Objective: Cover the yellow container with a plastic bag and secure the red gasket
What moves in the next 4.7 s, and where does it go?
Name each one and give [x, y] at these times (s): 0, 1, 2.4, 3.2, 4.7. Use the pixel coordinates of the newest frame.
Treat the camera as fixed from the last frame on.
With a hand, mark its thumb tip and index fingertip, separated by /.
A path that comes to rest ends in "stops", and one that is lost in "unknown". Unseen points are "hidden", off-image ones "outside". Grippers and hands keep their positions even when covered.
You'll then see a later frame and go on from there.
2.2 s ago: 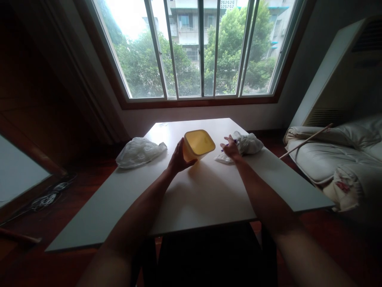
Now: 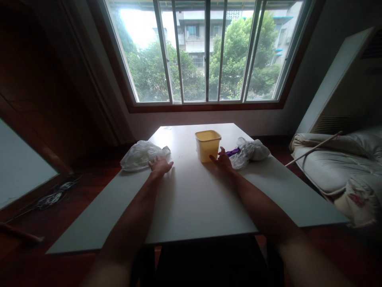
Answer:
translucent white plastic bag: [143, 155] [169, 161] [195, 167] [199, 175] [194, 162]
left hand: [173, 163]/[165, 159] [191, 170]/[195, 171] [171, 151]/[171, 149] [195, 165]/[200, 156] [172, 153]/[172, 158]
right hand: [210, 156]/[218, 148] [207, 164]/[205, 156] [221, 156]/[216, 150] [204, 165]/[200, 152] [214, 149]/[215, 156]

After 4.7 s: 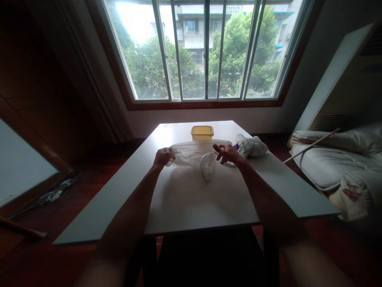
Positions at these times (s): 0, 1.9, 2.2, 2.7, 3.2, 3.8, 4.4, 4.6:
translucent white plastic bag: [195, 157] [194, 160] [195, 157] [199, 152] [198, 154] [197, 150] [201, 148] [200, 150]
right hand: [214, 145]/[215, 152] [215, 172]/[216, 166] [226, 155]/[224, 151] [233, 141]/[234, 138] [217, 157]/[222, 142] [223, 151]/[221, 143] [234, 138]/[235, 134] [222, 150]/[225, 136]

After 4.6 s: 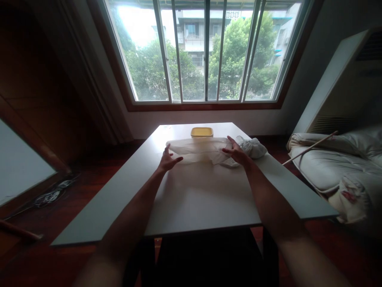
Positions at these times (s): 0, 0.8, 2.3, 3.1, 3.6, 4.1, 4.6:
yellow plastic container: [202, 134] [202, 134] [202, 134] [202, 134] [206, 139] [201, 140] [206, 147]
translucent white plastic bag: [200, 151] [202, 152] [199, 155] [222, 148] [229, 146] [216, 146] [217, 144]
left hand: [183, 158]/[171, 144] [167, 149]/[167, 150] [201, 160]/[201, 158] [199, 142]/[194, 133] [196, 141]/[193, 139] [195, 155]/[193, 154] [204, 163]/[199, 146]
right hand: [221, 151]/[224, 137] [239, 141]/[239, 137] [198, 162]/[198, 154] [231, 141]/[231, 141] [241, 139]/[241, 139] [218, 143]/[219, 143] [215, 151]/[217, 144]

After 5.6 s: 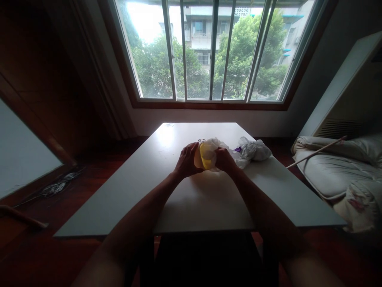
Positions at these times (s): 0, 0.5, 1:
yellow plastic container: [202, 156] [213, 162] [212, 159]
left hand: [204, 168]/[198, 143] [209, 174]/[212, 151] [208, 172]/[209, 148]

